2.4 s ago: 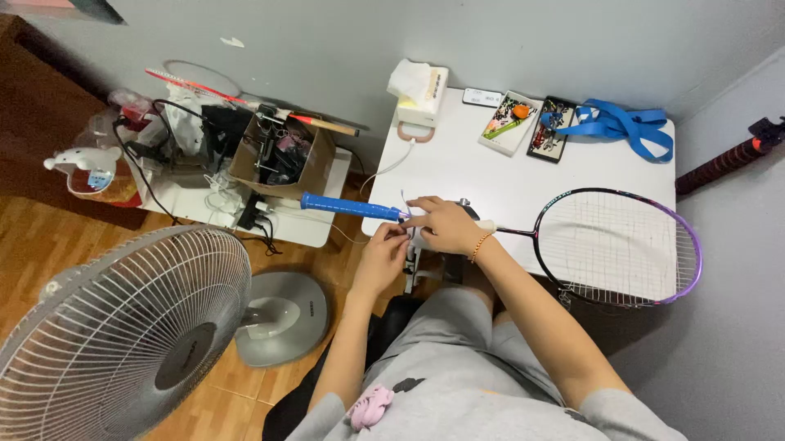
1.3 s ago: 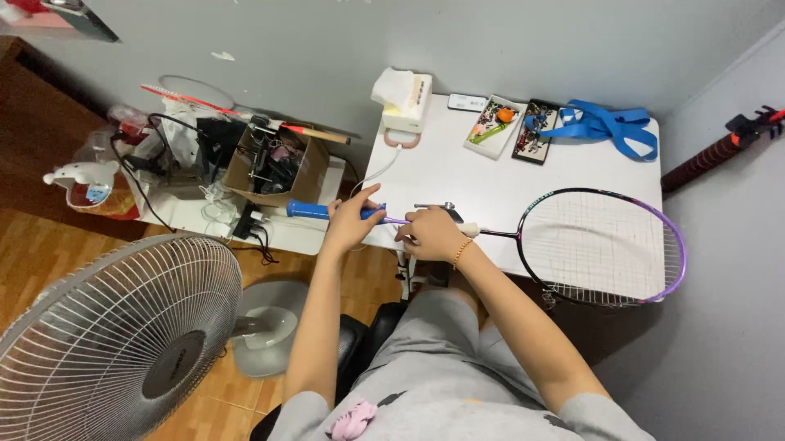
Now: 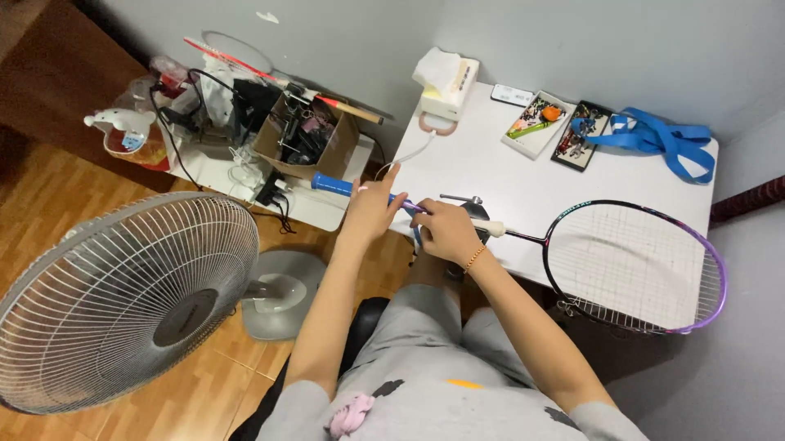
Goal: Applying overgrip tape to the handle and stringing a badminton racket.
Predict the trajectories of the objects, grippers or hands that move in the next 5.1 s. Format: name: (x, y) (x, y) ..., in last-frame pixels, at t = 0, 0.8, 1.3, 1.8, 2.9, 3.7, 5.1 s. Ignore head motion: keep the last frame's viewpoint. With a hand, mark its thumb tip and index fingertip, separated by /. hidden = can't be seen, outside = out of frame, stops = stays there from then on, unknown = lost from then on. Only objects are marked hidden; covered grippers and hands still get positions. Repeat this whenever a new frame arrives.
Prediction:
blue grip tape strip: (400, 203) (398, 231) (402, 232) (387, 209) (424, 226) (369, 247) (400, 172)
left hand: (403, 196)/(396, 163) (357, 210)/(369, 202) (402, 189)/(386, 194) (408, 183)/(418, 180) (402, 193)/(407, 170) (293, 211)/(300, 193) (393, 172)/(392, 155)
right hand: (427, 229)/(416, 227) (410, 265)/(399, 261) (406, 287)/(401, 288) (401, 244)/(389, 226) (538, 254)/(523, 241) (379, 258)/(378, 261) (407, 232)/(396, 223)

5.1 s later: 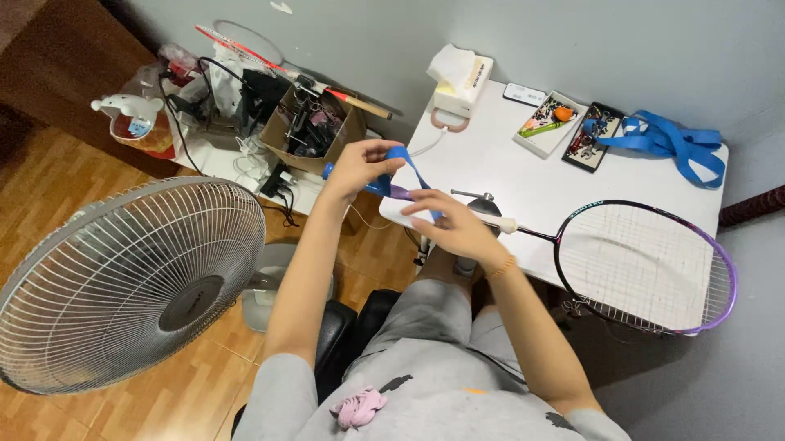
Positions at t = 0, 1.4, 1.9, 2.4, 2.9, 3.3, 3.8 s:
blue grip tape strip: (408, 164) (504, 242) (445, 207) (372, 157) (350, 153) (353, 198) (503, 211)
left hand: (400, 164)/(400, 148) (396, 179)/(396, 181) (376, 153)/(380, 137) (365, 133)/(368, 134) (333, 123)/(362, 126) (277, 145)/(298, 134) (376, 182)/(388, 171)
right hand: (414, 223)/(403, 214) outside/(772, 267) (733, 199)/(705, 241) (759, 201)/(728, 244) (388, 215)/(376, 209) (407, 243)/(410, 261) (604, 213)/(569, 227)

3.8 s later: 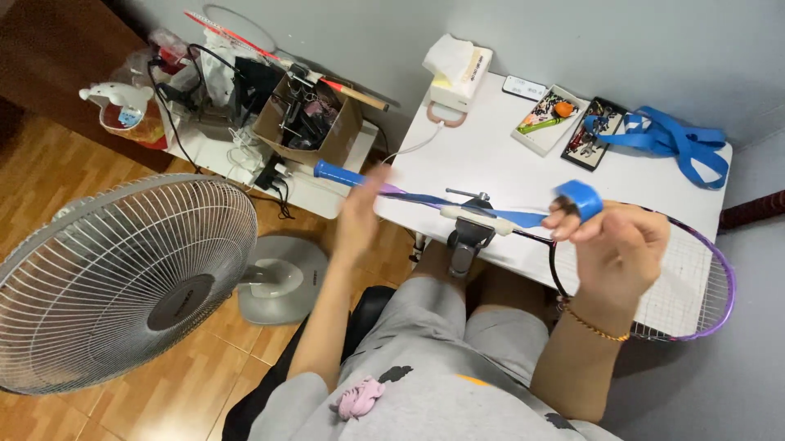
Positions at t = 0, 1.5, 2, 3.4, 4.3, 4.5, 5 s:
blue grip tape strip: (509, 217) (400, 215) (388, 168) (380, 238) (368, 170) (379, 159) (401, 175)
left hand: (377, 183)/(389, 171) (373, 216)/(378, 210) (378, 188)/(380, 181) (374, 250)/(377, 252) (366, 196)/(354, 181) (371, 181)/(367, 169) (360, 209)/(354, 194)
right hand: (615, 222)/(577, 235) (376, 154)/(361, 180) (416, 129)/(381, 143) (455, 123)/(416, 136) (386, 122)/(347, 142) (395, 111)/(346, 129) (475, 87)/(420, 89)

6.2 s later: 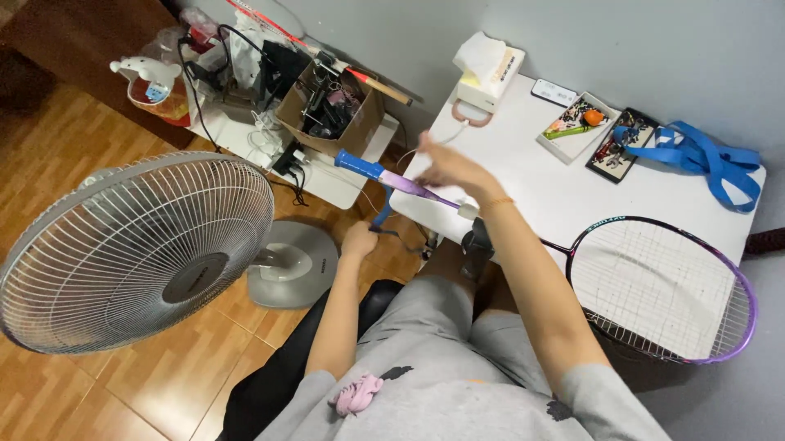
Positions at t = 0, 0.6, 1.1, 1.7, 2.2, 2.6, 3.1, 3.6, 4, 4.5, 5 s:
blue grip tape strip: (381, 216) (384, 157) (422, 135) (402, 168) (377, 206) (376, 219) (386, 219) (378, 152) (407, 149) (430, 168) (438, 192)
left hand: (375, 236)/(378, 232) (370, 192)/(368, 181) (393, 169)/(394, 173) (403, 180)/(404, 179) (359, 224)/(356, 233) (363, 249)/(369, 244) (390, 247)/(393, 237) (381, 163)/(363, 139) (387, 177)/(393, 173) (372, 223)/(370, 213) (404, 217)/(408, 231)
right hand: (428, 133)/(416, 153) (409, 115)/(371, 125) (472, 72)/(421, 66) (425, 120)/(368, 134) (540, 84)/(495, 76) (494, 95)/(436, 106) (386, 135)/(361, 153) (413, 112)/(367, 126) (455, 95)/(404, 98) (531, 86)/(486, 75) (502, 138)/(449, 145)

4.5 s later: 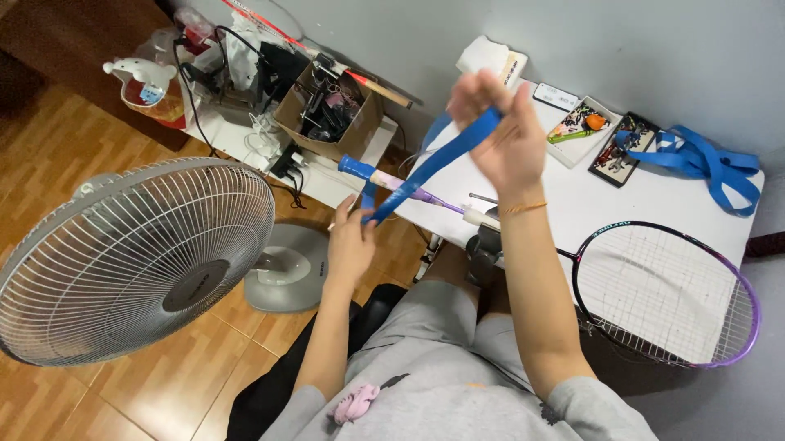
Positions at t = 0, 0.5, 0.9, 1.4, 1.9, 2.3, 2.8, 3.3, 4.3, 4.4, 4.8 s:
blue grip tape strip: (432, 168) (440, 192) (439, 206) (405, 217) (365, 215) (377, 235) (383, 144) (434, 146) (387, 234) (374, 260) (383, 273)
left hand: (372, 223)/(369, 213) (404, 217)/(408, 231) (416, 231)/(402, 196) (391, 228)/(389, 231) (350, 236)/(353, 228) (359, 240)/(357, 222) (378, 160)/(366, 139) (351, 199)/(350, 200) (339, 252)/(335, 256) (333, 262)/(331, 261) (345, 264)/(356, 257)
right hand: (535, 86)/(491, 75) (506, 138)/(453, 145) (487, 156)/(432, 170) (496, 154)/(436, 173) (403, 144)/(404, 135) (376, 134)/(351, 161) (425, 98)/(380, 105) (574, 63)/(532, 48) (582, 122)/(529, 133) (592, 126)/(541, 134) (416, 140)/(406, 156)

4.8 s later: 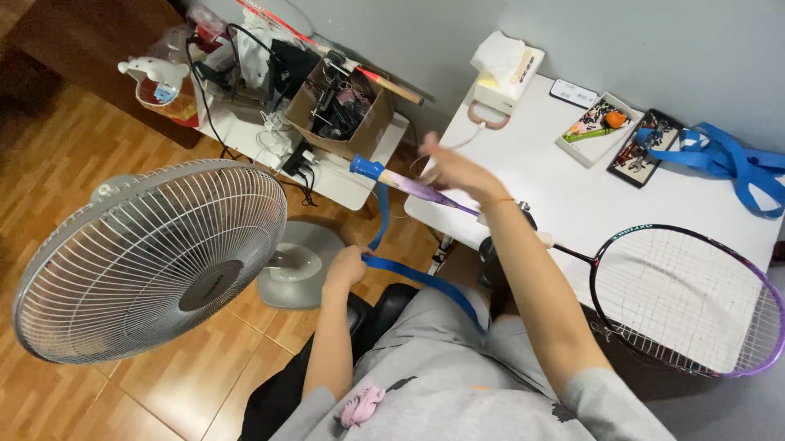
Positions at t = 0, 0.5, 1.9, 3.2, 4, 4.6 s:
blue grip tape strip: (399, 269) (387, 213) (453, 161) (368, 250) (385, 151) (458, 142)
left hand: (361, 261)/(371, 254) (370, 256)/(379, 239) (398, 192)/(397, 170) (336, 244)/(340, 238) (366, 230)/(376, 221) (439, 167)/(433, 159)
right hand: (430, 137)/(421, 152) (405, 115)/(373, 122) (557, 82)/(517, 70) (611, 92)/(600, 79) (413, 104)/(390, 101) (519, 77)/(495, 77)

